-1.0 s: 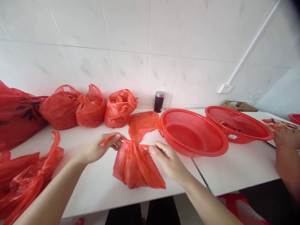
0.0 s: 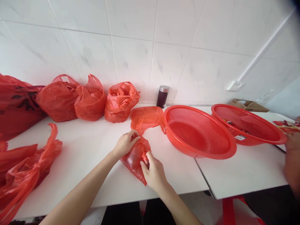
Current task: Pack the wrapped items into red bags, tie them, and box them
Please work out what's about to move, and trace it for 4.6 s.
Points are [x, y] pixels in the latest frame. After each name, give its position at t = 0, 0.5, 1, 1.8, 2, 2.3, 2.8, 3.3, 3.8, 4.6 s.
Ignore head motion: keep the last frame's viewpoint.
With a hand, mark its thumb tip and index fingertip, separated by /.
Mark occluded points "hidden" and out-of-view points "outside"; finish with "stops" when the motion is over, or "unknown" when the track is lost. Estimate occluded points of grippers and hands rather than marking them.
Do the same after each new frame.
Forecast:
small red plastic bag: [137, 157] [141, 157] [143, 157] [141, 166] [139, 167] [140, 165] [138, 163] [144, 172] [144, 173] [131, 178]
left hand: [139, 137]/[138, 138] [145, 135]/[144, 137] [132, 132]/[132, 132] [144, 142]/[138, 150] [140, 141]/[137, 147] [136, 141]/[138, 142] [129, 129]/[125, 139] [148, 152]/[152, 149] [137, 156]/[142, 154] [127, 170]/[129, 167]
right hand: [144, 162]/[145, 163] [148, 160]/[151, 162] [155, 170]/[162, 174] [156, 166]/[162, 168] [155, 168]/[158, 172] [153, 170]/[161, 175] [161, 172]/[166, 180] [163, 170]/[162, 176] [160, 169]/[168, 153] [161, 171]/[161, 165]

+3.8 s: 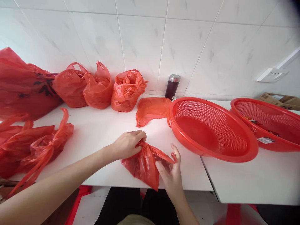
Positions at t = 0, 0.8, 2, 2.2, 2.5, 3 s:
small red plastic bag: [143, 163] [124, 168] [55, 145] [48, 147] [54, 152] [44, 147]
left hand: [137, 146]/[143, 145] [124, 158]/[126, 155] [68, 153]/[72, 135] [46, 142]/[61, 126] [48, 141]/[57, 127] [39, 136]/[40, 129]
right hand: [159, 162]/[171, 147] [160, 163]/[162, 158] [156, 165]/[156, 163] stops

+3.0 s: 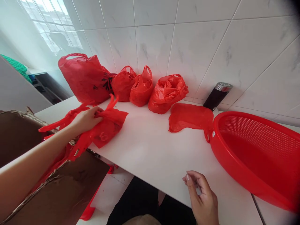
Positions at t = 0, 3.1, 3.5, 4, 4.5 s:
small red plastic bag: [107, 127] [96, 113] [96, 113] hidden hidden
left hand: [102, 118]/[102, 112] [124, 123]/[124, 115] [173, 143]/[174, 137] [179, 135]/[179, 127] [181, 135]/[181, 135]
right hand: [189, 178]/[188, 175] [182, 175]/[182, 174] [185, 174]/[182, 174] [192, 170]/[189, 167] [196, 140]/[193, 138]

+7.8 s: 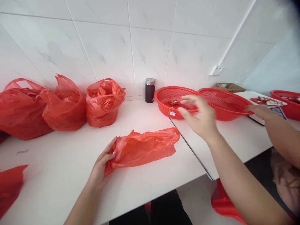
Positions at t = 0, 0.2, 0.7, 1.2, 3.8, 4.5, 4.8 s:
small red plastic bag: [143, 148] [142, 160] [148, 176] [146, 167] [146, 166] [133, 160] [139, 164]
red colander with white label: [176, 102] [181, 104] [188, 124] stops
dark red wrapped packets: hidden [172, 110] [172, 110] [167, 127] [155, 156] [135, 160] [136, 163]
handful of wrapped snacks: [175, 103] [175, 103] [175, 103] [175, 103] [172, 116] [150, 161] [150, 161]
left hand: [116, 153]/[116, 139] [114, 153]/[115, 139] [114, 159]/[119, 142] [114, 157]/[115, 140] [116, 166]/[118, 143] [111, 156]/[103, 142] [106, 176]/[107, 179]
right hand: [181, 110]/[183, 100] [177, 119]/[175, 115] [174, 138]/[165, 119] [167, 134]/[162, 127] [168, 122]/[168, 118] [153, 167]/[147, 158] [188, 166]/[176, 163]

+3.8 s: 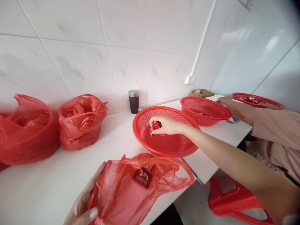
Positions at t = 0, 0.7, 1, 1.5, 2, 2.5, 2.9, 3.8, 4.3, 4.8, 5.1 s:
small red plastic bag: [136, 187] [119, 186] [126, 190] [102, 213] outside hidden outside [98, 212] [105, 211] [113, 198] [114, 194]
dark red wrapped packets: [144, 175] [121, 186] [122, 189] hidden hidden hidden hidden hidden hidden hidden hidden
handful of wrapped snacks: [157, 128] [136, 186] [136, 187] hidden hidden hidden hidden hidden hidden hidden hidden
left hand: [97, 200]/[101, 167] [92, 186]/[82, 170] [85, 217]/[87, 220] outside [94, 221]/[101, 167] [55, 184]/[76, 203] [52, 210]/[75, 197] [29, 224]/[56, 218] [95, 189]/[94, 194] [103, 193]/[101, 174] [114, 186]/[112, 170]
right hand: [154, 134]/[154, 130] [142, 190]/[135, 179] [179, 178]/[167, 178] [171, 119]/[155, 125] unknown

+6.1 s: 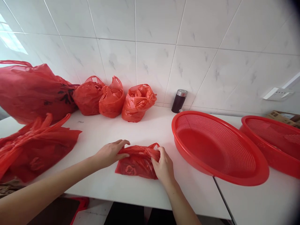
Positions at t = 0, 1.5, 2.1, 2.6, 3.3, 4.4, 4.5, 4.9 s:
small red plastic bag: [137, 162] [128, 165] [86, 160] [52, 156] outside hidden hidden hidden
bunch of tied red bags: [37, 149] [37, 149] [37, 149] [37, 149] [37, 149] [37, 149] [37, 149] [31, 151]
left hand: [129, 153]/[129, 148] [118, 151]/[123, 151] unknown
right hand: [154, 157]/[155, 152] [149, 159]/[155, 149] [150, 158]/[154, 154] [146, 160]/[149, 157] outside outside outside outside

